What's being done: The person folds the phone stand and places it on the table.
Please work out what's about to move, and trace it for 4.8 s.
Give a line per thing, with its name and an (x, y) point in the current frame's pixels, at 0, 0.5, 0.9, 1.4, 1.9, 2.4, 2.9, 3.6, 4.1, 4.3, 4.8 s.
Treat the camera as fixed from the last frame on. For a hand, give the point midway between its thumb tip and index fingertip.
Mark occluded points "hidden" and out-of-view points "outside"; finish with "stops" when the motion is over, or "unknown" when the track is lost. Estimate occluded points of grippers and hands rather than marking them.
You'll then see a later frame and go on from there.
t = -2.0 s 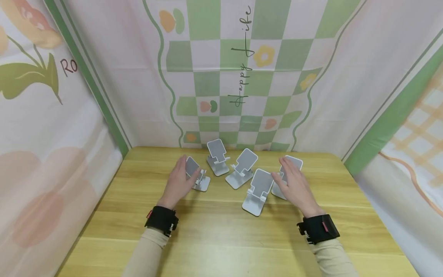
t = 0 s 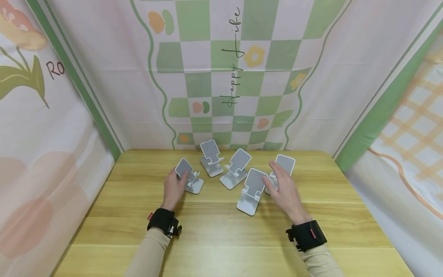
white and gray phone stand: (189, 176) (189, 169) (193, 164) (204, 170) (214, 180) (218, 186) stops
left hand: (192, 171) (191, 163) (196, 159) (209, 162) (222, 171) (226, 177) (227, 176) (228, 178) (228, 178) (228, 178) (225, 176)
right hand: (275, 170) (266, 170) (256, 169) (247, 170) (235, 174) (228, 181) (227, 184) stops

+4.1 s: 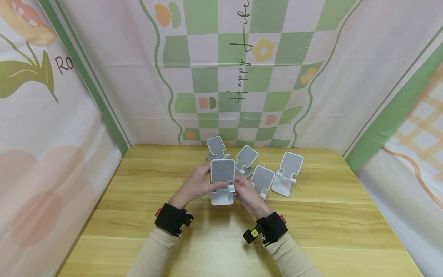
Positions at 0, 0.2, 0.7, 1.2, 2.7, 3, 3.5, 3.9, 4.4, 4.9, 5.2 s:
white and gray phone stand: (223, 181) (223, 181) (222, 183) (223, 185) (221, 186) (221, 186) (221, 188) (221, 188) (225, 189) (228, 188) (229, 188)
left hand: (234, 176) (234, 175) (231, 173) (231, 174) (229, 173) (231, 170) (234, 170) (235, 171) (238, 180) (240, 187) (239, 189)

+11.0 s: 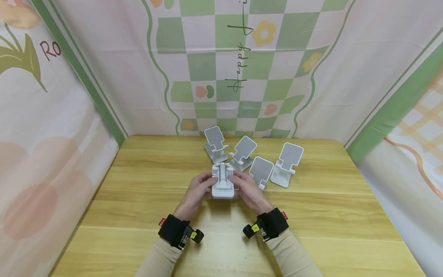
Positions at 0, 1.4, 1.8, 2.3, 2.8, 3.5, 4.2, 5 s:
white and gray phone stand: (223, 181) (209, 179) (195, 179) (183, 183) (179, 186) stops
left hand: (224, 176) (210, 175) (195, 175) (183, 179) (178, 182) (178, 184) stops

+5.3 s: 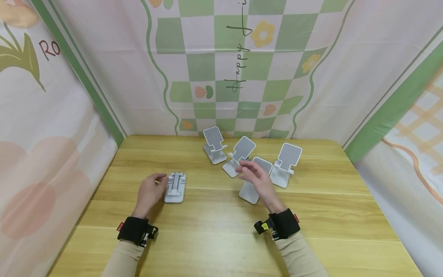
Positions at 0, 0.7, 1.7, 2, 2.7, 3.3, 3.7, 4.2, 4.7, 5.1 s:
white and gray phone stand: (253, 183) (253, 183) (252, 179) (252, 179) (250, 177) (247, 169) (241, 170) (235, 176) (235, 179) (234, 181)
left hand: (173, 178) (177, 176) (180, 178) (182, 178) (191, 178) (209, 179) (217, 179) (228, 183) (234, 187) (235, 189)
right hand: (249, 167) (267, 157) (265, 167) (264, 168) (264, 166) (263, 159) (255, 159) (248, 163) (244, 167) (243, 168)

